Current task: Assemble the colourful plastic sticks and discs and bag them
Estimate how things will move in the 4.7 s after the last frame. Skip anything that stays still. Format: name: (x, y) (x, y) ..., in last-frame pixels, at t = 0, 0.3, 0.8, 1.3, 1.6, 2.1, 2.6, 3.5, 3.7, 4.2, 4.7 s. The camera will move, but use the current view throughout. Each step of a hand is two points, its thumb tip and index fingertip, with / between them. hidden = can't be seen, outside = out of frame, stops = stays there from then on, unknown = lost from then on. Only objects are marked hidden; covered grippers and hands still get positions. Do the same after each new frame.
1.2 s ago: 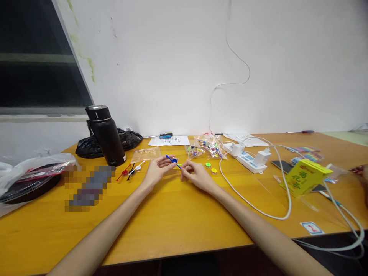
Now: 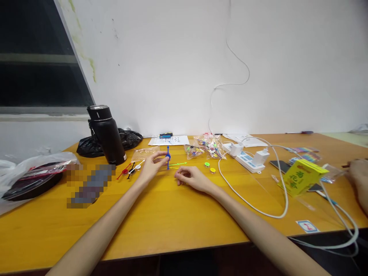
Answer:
blue plastic stick with disc: (168, 157) (149, 155) (149, 157) (150, 159) (150, 160) (150, 160) hidden hidden hidden hidden (145, 165)
green plastic disc: (207, 164) (207, 164) (207, 164) (207, 164) (207, 164) (207, 164) (207, 164) (207, 164) (207, 164) (204, 163) (181, 169)
left hand: (169, 157)/(169, 154) (153, 158)/(153, 155) (150, 161)/(149, 165) (151, 165)/(153, 165) (153, 162)/(154, 162) (151, 161)/(152, 162) (150, 161)/(152, 161) (152, 163)/(154, 162) (153, 164)/(155, 164) (148, 161)/(149, 162) (179, 169)/(180, 167)
right hand: (176, 175)/(176, 179) (177, 174)/(178, 178) (178, 173)/(178, 177) (177, 173)/(178, 177) (177, 174)/(178, 177) (177, 174)/(178, 177) (177, 174)/(178, 177) (177, 173)/(178, 177) (177, 174)/(178, 177) (202, 162)/(203, 161) (178, 172)/(178, 168)

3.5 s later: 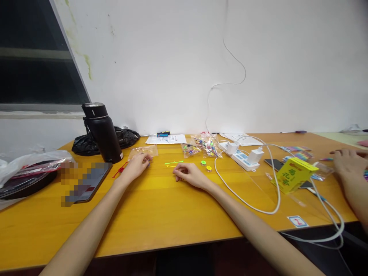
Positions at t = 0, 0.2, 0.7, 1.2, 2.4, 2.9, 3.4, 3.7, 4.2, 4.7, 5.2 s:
green plastic disc: (203, 162) (203, 162) (200, 162) (177, 167) (167, 161) (170, 161) (170, 162) (172, 162) (171, 161) (170, 162) (176, 163)
green plastic stick: (174, 163) (174, 163) (174, 163) hidden (179, 162) (176, 155) (170, 161) (171, 162) (171, 162) (171, 162) (176, 163)
left hand: (149, 161)/(151, 161) (151, 162)/(152, 163) (145, 160)/(146, 161) (175, 167)/(176, 165) (169, 160)/(166, 159) (172, 163)/(171, 160) (171, 163)/(170, 159) (172, 164)/(171, 159) (174, 164)/(171, 159) (173, 164)/(170, 160) (175, 164)/(173, 162)
right hand: (174, 172)/(175, 175) (174, 172)/(174, 175) (199, 161)/(200, 159) (175, 170)/(174, 167) (187, 164)/(187, 165) (182, 161)/(184, 162) (178, 165)/(178, 165) (178, 164)/(178, 164) (177, 165)/(177, 166) (175, 167)/(176, 167) (183, 156)/(181, 158)

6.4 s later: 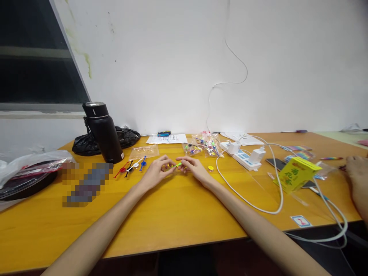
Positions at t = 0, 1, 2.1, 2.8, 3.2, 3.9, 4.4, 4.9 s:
green plastic disc: (178, 165) (148, 156) (148, 163) stops
green plastic stick: (178, 165) (148, 156) (148, 163) stops
yellow plastic disc: (210, 168) (210, 168) (181, 164) (171, 159) (168, 159) (169, 159) (173, 161) (173, 161)
yellow plastic stick: (178, 167) (178, 167) (178, 167) (178, 167) (177, 167) (176, 158) (170, 160) (172, 156)
left hand: (176, 168)/(176, 168) (149, 160)/(149, 157) (177, 167)/(180, 163) (171, 159)/(171, 157) (168, 158)/(169, 156) (170, 158)/(169, 156) (176, 163)/(175, 158) (174, 163)/(174, 159)
right hand: (181, 161)/(176, 161) (180, 166)/(176, 169) (180, 169)/(178, 166) (185, 167)/(182, 161) (186, 167)/(186, 168) (184, 158)/(186, 161) (180, 164)/(180, 163) (179, 164)/(178, 165)

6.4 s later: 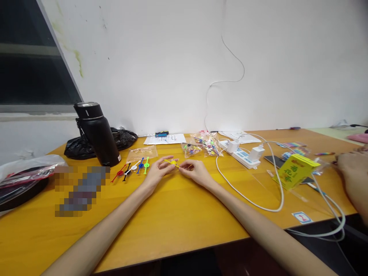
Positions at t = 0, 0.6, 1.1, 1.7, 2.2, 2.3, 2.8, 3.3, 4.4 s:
yellow plastic disc: (174, 163) (173, 163) (173, 163) (172, 161) (173, 161) (170, 159) (164, 153) (116, 180) (121, 181)
yellow plastic stick: (173, 163) (172, 163) (172, 163) (171, 161) (172, 161) (170, 159) (164, 154) (116, 182) (120, 183)
left hand: (177, 165)/(175, 156) (177, 165)/(176, 160) (177, 165)/(176, 161) (174, 162)/(173, 158) (174, 161)/(175, 158) (172, 159)/(173, 156) (166, 152)/(166, 148) (121, 181)/(119, 177) (127, 181)/(126, 175)
right hand: (180, 169)/(178, 169) (178, 170)/(177, 171) (177, 171)/(176, 172) (176, 172)/(175, 174) (174, 178)/(173, 179) (173, 179)/(173, 180) (176, 177)/(174, 179) stops

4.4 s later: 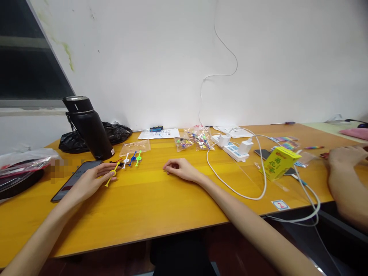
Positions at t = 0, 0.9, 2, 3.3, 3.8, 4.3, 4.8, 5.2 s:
empty clear plastic bag: (136, 147) (136, 147) (136, 147) (132, 149) (139, 147) (167, 143) (165, 143) (166, 146)
left hand: (118, 172)/(118, 167) (117, 171)/(115, 167) (163, 164)/(166, 164) (151, 155)/(153, 152) (152, 155)/(153, 152) (165, 161)/(177, 149) (166, 165)/(178, 156) (166, 163)/(176, 159)
right hand: (166, 169)/(164, 171) (166, 169)/(164, 170) (178, 160)/(175, 161) (178, 160)/(175, 161) (178, 160)/(175, 162) (181, 144)/(187, 137) (180, 150)/(187, 135) (183, 150)/(182, 140)

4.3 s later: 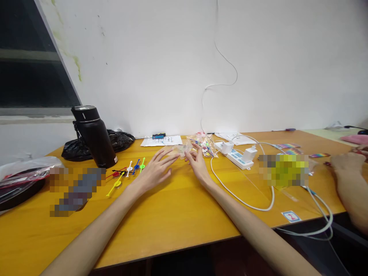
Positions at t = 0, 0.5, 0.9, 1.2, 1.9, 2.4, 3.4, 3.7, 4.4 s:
empty clear plastic bag: (173, 152) (170, 152) (172, 155) (173, 161) (171, 160) (170, 159) (169, 155) (148, 135) (144, 135)
left hand: (170, 169)/(182, 157) (170, 173)/(183, 164) (170, 172)/(180, 167) (169, 169)/(175, 149) (165, 169)/(165, 151) (166, 167)/(166, 147) (163, 163)/(161, 148) (153, 151)/(143, 142) (150, 150)/(139, 143)
right hand: (185, 152)/(191, 145) (184, 158)/(191, 143) (187, 158)/(185, 148) (182, 162)/(179, 152) (184, 156)/(186, 152) (179, 160)/(179, 163) (184, 154)/(184, 144) (175, 165)/(173, 163) (142, 159)/(144, 163)

